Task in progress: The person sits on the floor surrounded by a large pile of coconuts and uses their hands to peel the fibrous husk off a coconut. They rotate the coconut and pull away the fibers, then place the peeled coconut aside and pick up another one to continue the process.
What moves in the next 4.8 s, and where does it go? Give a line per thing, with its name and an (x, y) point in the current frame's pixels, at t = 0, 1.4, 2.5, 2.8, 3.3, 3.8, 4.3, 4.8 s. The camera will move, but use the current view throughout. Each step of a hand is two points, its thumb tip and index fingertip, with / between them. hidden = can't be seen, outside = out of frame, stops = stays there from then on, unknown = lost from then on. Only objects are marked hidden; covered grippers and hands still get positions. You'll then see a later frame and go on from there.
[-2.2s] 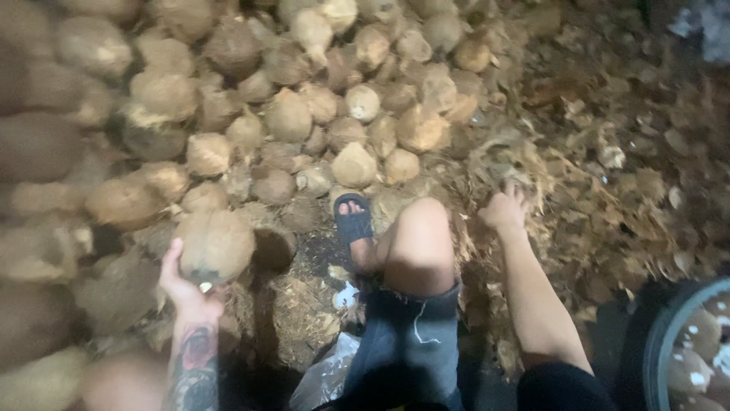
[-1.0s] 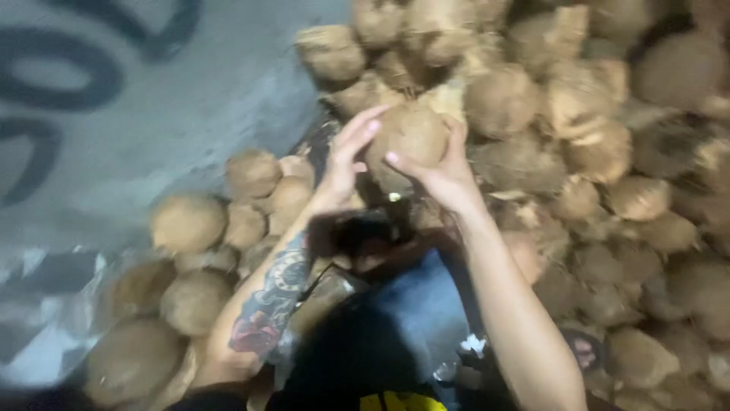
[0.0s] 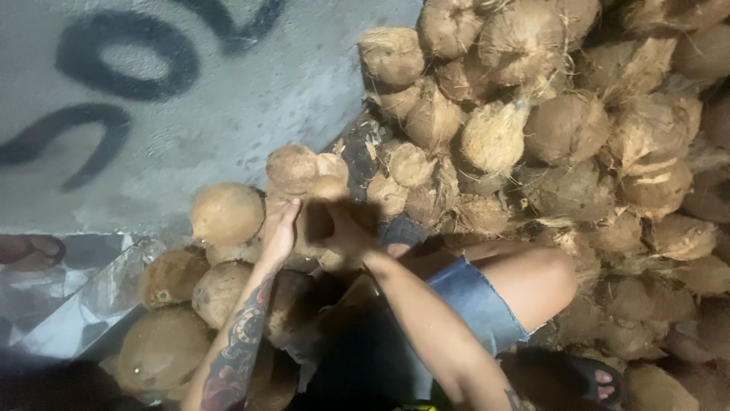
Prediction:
brown coconut with a dark patch: hidden (459, 203) (467, 175) (486, 186) (471, 199) (455, 190) (481, 202) (493, 213)
left hand: (295, 197)/(304, 203) (353, 275)/(348, 244) (365, 275)/(363, 246) (400, 318)/(403, 268) (486, 286)/(460, 131) (465, 251)/(463, 144) (473, 251)/(496, 160) (485, 266)/(504, 167)
right hand: (304, 241)/(316, 197) (482, 185)/(501, 188) (467, 189)/(494, 155) (483, 211)/(530, 146) (474, 223)/(529, 132) (500, 194)/(527, 132) (500, 187)/(503, 174) (534, 168)/(527, 181)

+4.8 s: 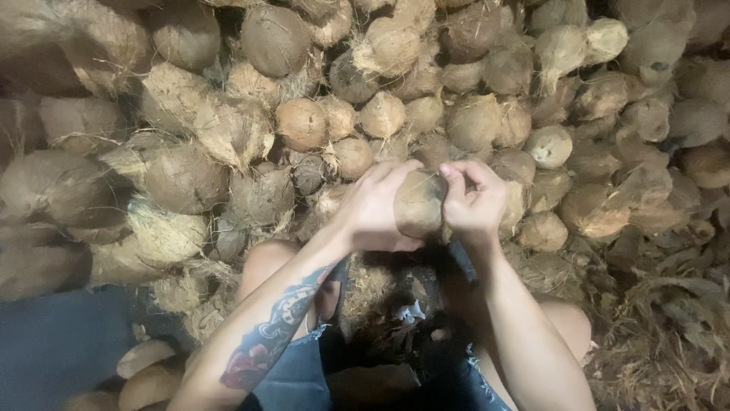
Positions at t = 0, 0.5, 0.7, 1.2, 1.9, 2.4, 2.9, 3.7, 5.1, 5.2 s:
brown coconut with a dark patch: (419, 203) (408, 200) (394, 197) (410, 192) (390, 185) (401, 196) (415, 194) (405, 202) (391, 199) (395, 201)
tuft of brown husk fibers: hidden hidden hidden hidden hidden hidden (464, 160) hidden (432, 170) (440, 166)
left hand: (416, 247)/(420, 165) (419, 242)/(407, 163) (404, 238)/(389, 160) (428, 233)/(401, 155) (406, 225)/(384, 146) (410, 244)/(402, 156) (426, 237)/(418, 150) (406, 252)/(413, 165) (411, 226)/(400, 164) (416, 228)/(406, 165)
right hand: (443, 163)/(439, 173) (517, 140)/(509, 148) (507, 149)/(507, 144) (448, 161)/(444, 177) (469, 149)/(470, 140) (447, 155)/(438, 171) (485, 151)/(469, 163) (430, 159)/(431, 163) (419, 174)/(423, 180) (429, 168)/(432, 170)

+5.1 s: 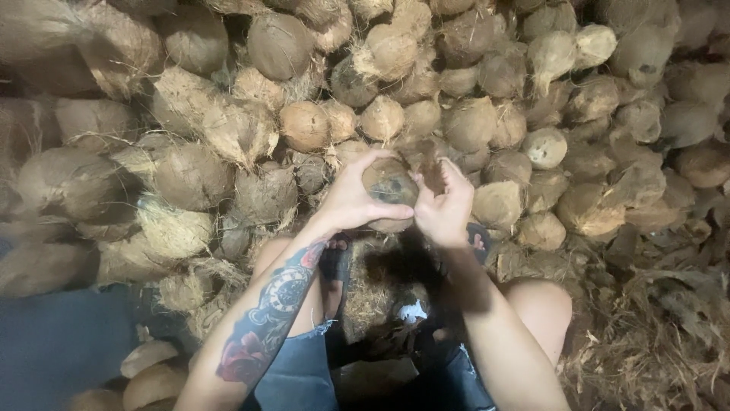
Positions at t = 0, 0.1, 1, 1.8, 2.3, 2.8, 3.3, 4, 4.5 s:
brown coconut with a dark patch: (390, 192) (394, 193) (419, 200) (400, 194) (404, 196) (414, 195) (392, 183) (393, 181) (396, 188)
tuft of brown husk fibers: (429, 163) (436, 159) (501, 140) (561, 125) (469, 164) (495, 165) (435, 183) (472, 161) (497, 148)
left hand: (410, 217)/(398, 158) (415, 218)/(404, 158) (437, 218)/(416, 161) (396, 201)/(396, 151) (393, 189)/(399, 148) (377, 157)/(408, 145) (331, 145)/(380, 144) (375, 154)/(377, 148) (378, 158)/(381, 154)
right hand: (417, 167)/(420, 173) (426, 161)/(428, 163) (481, 150)/(467, 161) (523, 133)/(543, 127) (448, 170)/(454, 165) (478, 152)/(464, 162) (410, 188)/(430, 164) (440, 171)/(463, 161) (466, 148)/(495, 145)

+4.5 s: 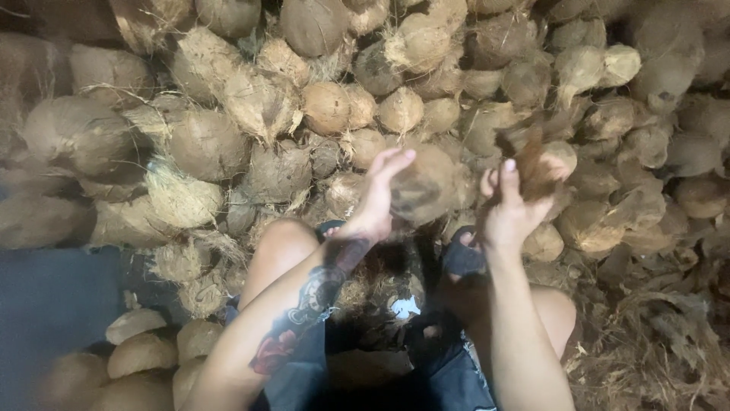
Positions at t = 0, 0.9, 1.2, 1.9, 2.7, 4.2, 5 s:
brown coconut with a dark patch: (422, 184) (397, 157) (401, 166) (422, 190) (419, 185) (411, 189) (401, 167)
tuft of brown husk fibers: (532, 158) (457, 191) (449, 188) (497, 166) (488, 165) (558, 164) (573, 155)
left hand: (412, 152)/(409, 148) (375, 123)/(384, 131) (391, 139)/(393, 130) (411, 172)/(427, 140) (408, 164)/(416, 138) (387, 157)/(420, 128) (382, 136)/(388, 146)
right hand: (500, 154)/(530, 154) (459, 188)/(461, 164) (438, 179)/(442, 171) (475, 159)/(499, 147) (463, 177)/(464, 183) (554, 144)/(524, 169) (564, 147)/(548, 153)

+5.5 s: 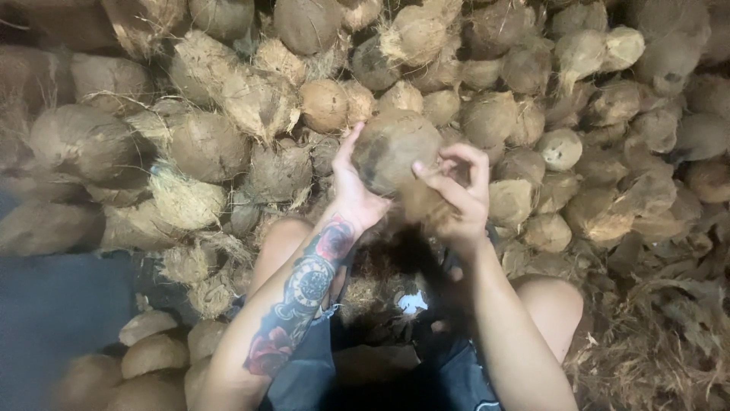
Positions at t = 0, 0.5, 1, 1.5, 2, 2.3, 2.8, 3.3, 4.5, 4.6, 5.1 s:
brown coconut with a dark patch: (398, 153) (409, 163) (407, 166) (406, 167) (412, 172) (431, 164) (414, 167) (411, 173) (396, 153) (401, 154) (416, 179)
tuft of brown husk fibers: (427, 201) (505, 171) (481, 171) (561, 154) (460, 163) (485, 147) (525, 146) (479, 149) (458, 170) (465, 172) (479, 169)
left hand: (366, 121)/(385, 133) (383, 122)/(402, 128) (394, 136)/(409, 135) (390, 136)/(405, 138) (406, 144)/(412, 143) (421, 142)/(418, 140) (402, 153)/(390, 141) (413, 156)/(398, 138) (375, 121)/(378, 127) (371, 120)/(380, 126) (419, 150)/(403, 138)
right hand: (418, 183)/(420, 168) (492, 158)/(500, 157) (449, 172)/(462, 133) (537, 135)/(527, 134) (454, 175)/(466, 163) (483, 165)/(493, 147) (506, 140)/(528, 134) (476, 160)/(483, 149) (432, 141)/(435, 138) (442, 138)/(436, 128) (454, 141)/(432, 148)

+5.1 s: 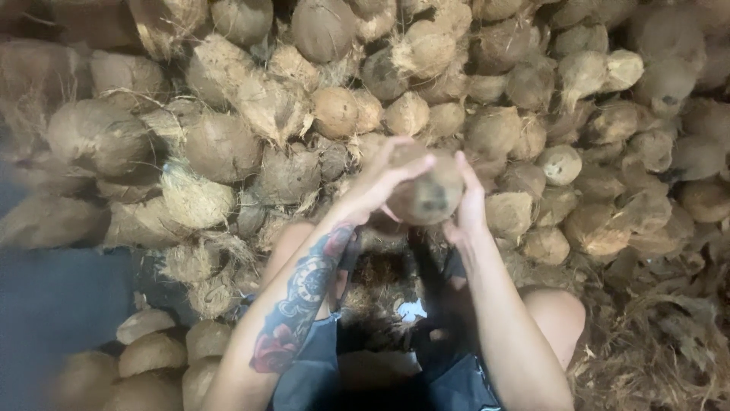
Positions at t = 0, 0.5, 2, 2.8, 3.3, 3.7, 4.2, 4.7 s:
brown coconut with a dark patch: (424, 185) (422, 181) (435, 185) (439, 201) (424, 181) (431, 193) (426, 196) (446, 195)
tuft of brown husk fibers: (486, 177) (521, 163) (553, 162) (630, 179) (460, 218) (567, 179) (482, 205) (522, 184)
left hand: (429, 156)/(411, 144) (405, 140)/(408, 156) (436, 157)/(436, 153) (441, 169)/(445, 159) (427, 153)/(416, 143) (433, 172)/(423, 149) (429, 189)/(432, 145) (447, 218)/(466, 153)
right hand: (463, 149)/(439, 155) (505, 159)/(532, 152) (501, 151)/(501, 141) (593, 155)/(588, 156) (463, 187)/(470, 178) (535, 160)/(515, 177) (471, 211)/(487, 189) (494, 178)/(501, 166)

